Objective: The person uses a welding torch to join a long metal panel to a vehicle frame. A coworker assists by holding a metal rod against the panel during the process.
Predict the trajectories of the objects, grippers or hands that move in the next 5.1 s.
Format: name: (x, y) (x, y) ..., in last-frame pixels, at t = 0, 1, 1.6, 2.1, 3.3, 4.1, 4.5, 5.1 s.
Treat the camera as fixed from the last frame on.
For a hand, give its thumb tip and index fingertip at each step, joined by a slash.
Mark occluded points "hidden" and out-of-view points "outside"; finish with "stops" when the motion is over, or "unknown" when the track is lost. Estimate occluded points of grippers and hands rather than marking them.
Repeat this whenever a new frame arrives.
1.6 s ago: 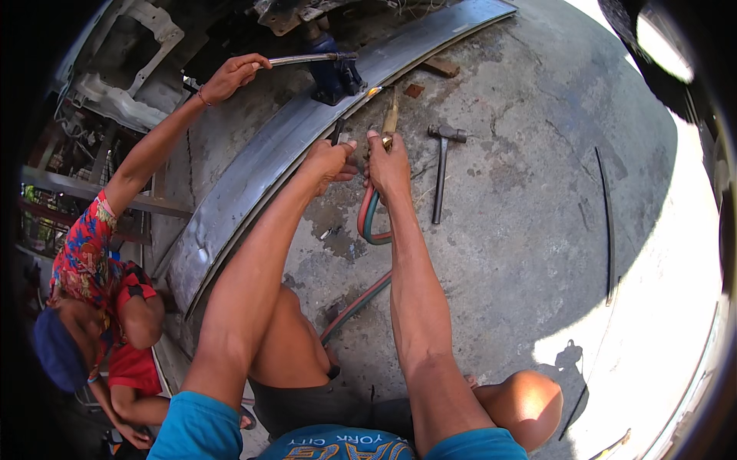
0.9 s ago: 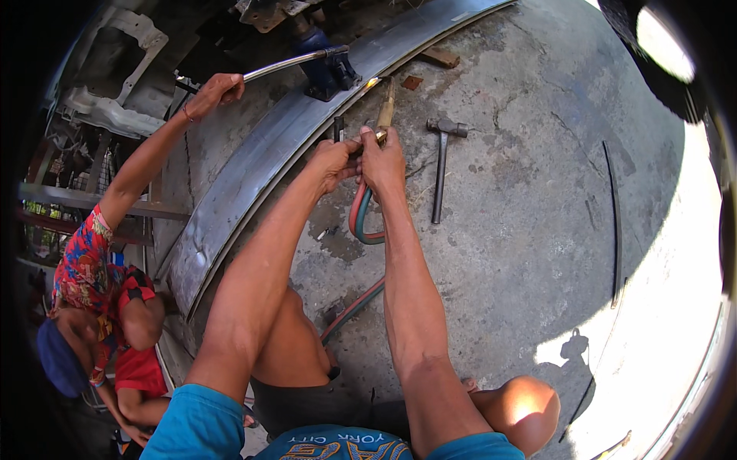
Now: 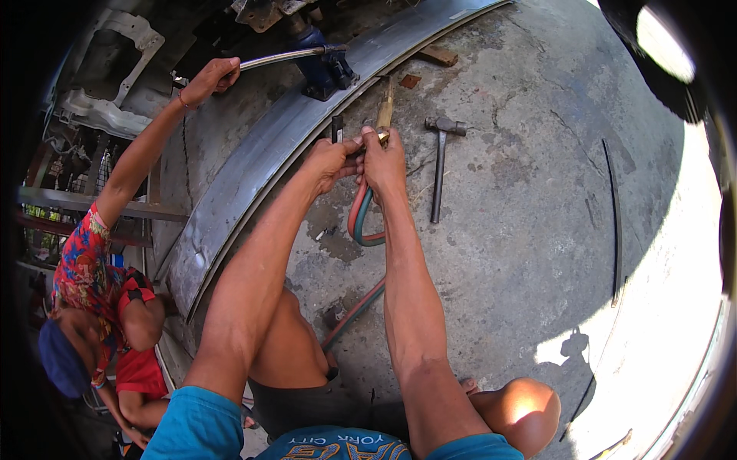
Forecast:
brass welding torch with hoses: (383, 117) (384, 120) (387, 115) (384, 116) (391, 114) (394, 116) (395, 118) (386, 135)
black utility lighter: (337, 129) (337, 133) (340, 130) (341, 133) (340, 129) (356, 176) (347, 176) (318, 154)
left hand: (359, 138)/(362, 146) (359, 141)/(363, 146) (361, 141)/(366, 144) (362, 145)/(366, 150) (359, 138)/(360, 144) (329, 188)/(324, 186) (319, 186)/(320, 183) (301, 164)/(296, 164)
right hand: (366, 128)/(371, 134) (364, 130)/(372, 136) (367, 129)/(377, 131) (364, 134)/(377, 131) (380, 122)/(383, 130) (391, 124)/(392, 131) (394, 129)/(396, 136) (383, 145)/(387, 154)

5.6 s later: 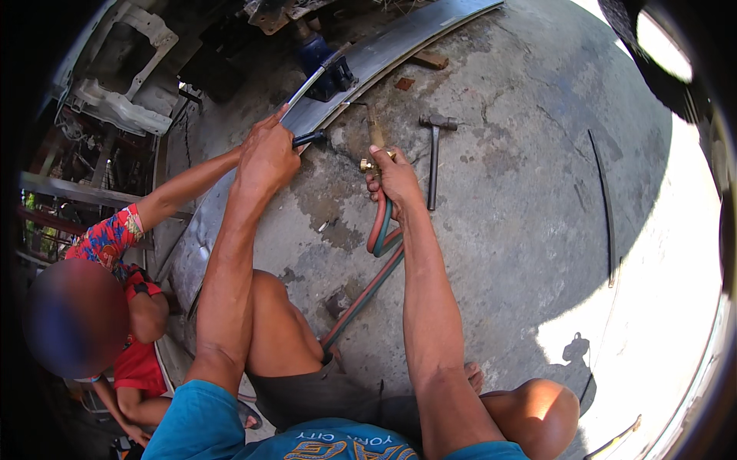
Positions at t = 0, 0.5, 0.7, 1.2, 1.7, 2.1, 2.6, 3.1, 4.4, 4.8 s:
black utility lighter: (309, 139) (307, 141) (309, 142) (336, 162) (430, 232) (446, 244) (442, 238) (439, 232) (444, 236) (438, 234)
left hand: (297, 149)/(287, 152) (295, 150)/(291, 148) (300, 152)/(294, 150) (325, 172)/(317, 171) (386, 223)/(392, 189) (404, 231)/(416, 197) (399, 224)/(408, 194) (399, 221)/(405, 195) (405, 225)/(407, 204) (402, 221)/(403, 205)
right hand: (373, 146)/(375, 155) (375, 140)/(378, 150) (380, 137)/(381, 149) (369, 151)/(381, 148) (359, 165)/(371, 158) (357, 168)/(371, 162) (366, 159)/(378, 155) (377, 144)/(379, 157) (385, 143)/(385, 154) (391, 138)/(390, 150)

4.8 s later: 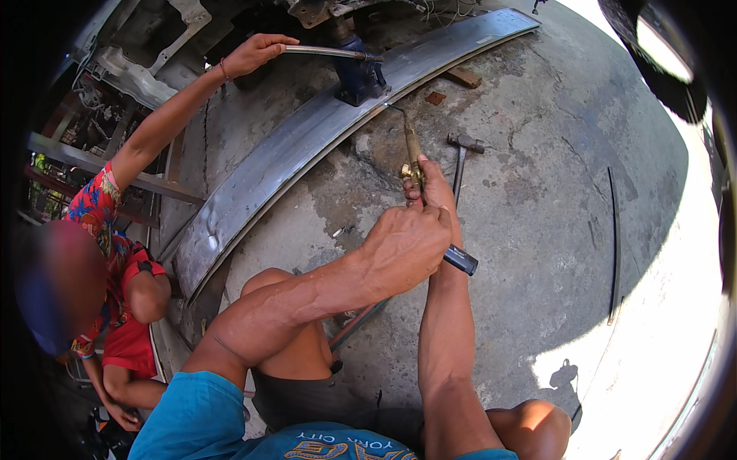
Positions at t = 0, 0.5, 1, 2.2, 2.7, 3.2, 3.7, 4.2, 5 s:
brass welding torch with hoses: (413, 146) (406, 151) (417, 147) (407, 141) (396, 145) (406, 139) (407, 141) (403, 148) (400, 147)
black utility lighter: (459, 260) (463, 261) (461, 258) (451, 256) (448, 251) (439, 249) (445, 249) (454, 252) (449, 248)
left hand: (426, 242)/(429, 226) (428, 242)/(433, 227) (428, 242)/(430, 224) (418, 238)/(427, 223) (414, 235)/(430, 202) (414, 234)/(420, 218) (426, 238)/(424, 217) (425, 235)/(433, 216) (426, 236)/(426, 215)
right hand: (421, 154)/(418, 166) (415, 160)/(413, 169) (425, 155)/(421, 164) (394, 151)/(397, 159) (380, 155)/(385, 167) (391, 149)/(390, 156) (392, 150)/(395, 158) (399, 155)/(397, 164) (391, 155)/(391, 163)

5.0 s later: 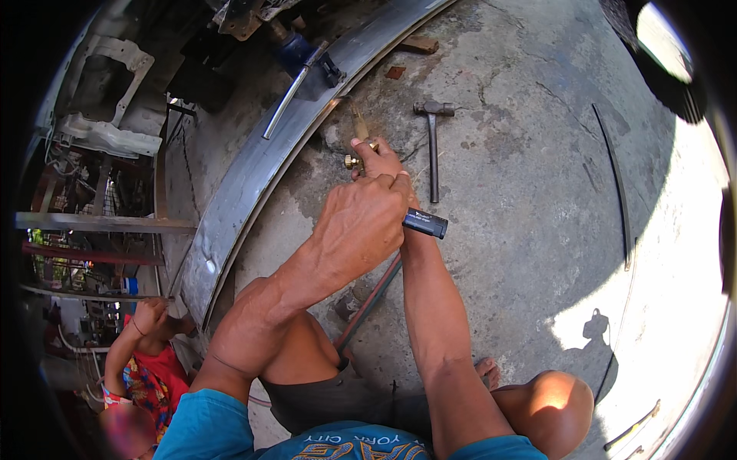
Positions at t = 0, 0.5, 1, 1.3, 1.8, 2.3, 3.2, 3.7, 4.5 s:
black utility lighter: (425, 223) (417, 220) (429, 226) (431, 226) (339, 137) (341, 138) (344, 138) (350, 136) (328, 135)
left hand: (398, 215)/(392, 194) (388, 212)/(387, 189) (390, 213)/(399, 181) (397, 211)/(399, 184) (329, 153)/(319, 151) (358, 152)/(359, 159) (361, 152)/(358, 160) (363, 149)/(364, 156) (352, 147)/(354, 152)
right hand: (353, 140)/(357, 148) (344, 143)/(357, 146) (341, 161)/(353, 153) (341, 162)/(354, 155) (349, 147)/(357, 151) (359, 140)/(364, 150) (361, 139)/(366, 151) (367, 135)/(369, 147) (357, 133)/(360, 141)

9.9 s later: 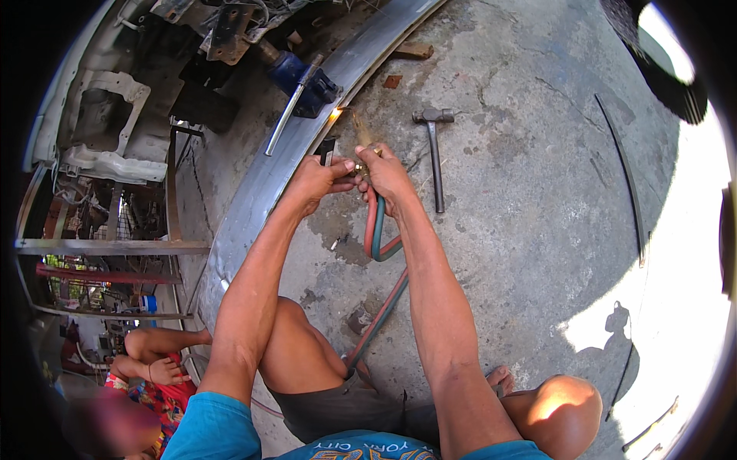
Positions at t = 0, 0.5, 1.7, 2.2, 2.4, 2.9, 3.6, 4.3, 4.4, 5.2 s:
brass welding torch with hoses: (364, 136) (371, 129) (364, 135) (370, 124) (364, 131) (353, 150) (361, 137) (358, 143) (360, 147) (364, 136)
black utility lighter: (326, 151) (323, 149) (326, 169) (333, 178) (337, 175) (461, 261) (454, 265) (487, 262) (497, 263) (481, 281)
left hand: (352, 162)/(353, 168) (345, 158)/(347, 164) (329, 181)/(315, 187) (330, 190)/(318, 194) (323, 193)/(319, 190) (421, 241)/(416, 212) (405, 250)/(408, 220) (432, 246)/(437, 201) (446, 242)/(452, 196) (432, 261)/(437, 213)
right hand: (359, 149)/(360, 156) (365, 140)/(367, 145) (360, 150)/(362, 155) (364, 138)/(369, 144) (362, 144)/(367, 150) (358, 164)/(367, 170) (367, 144)/(374, 153) (368, 146)/(376, 155) (372, 149)/(379, 158) (372, 140)/(378, 146)

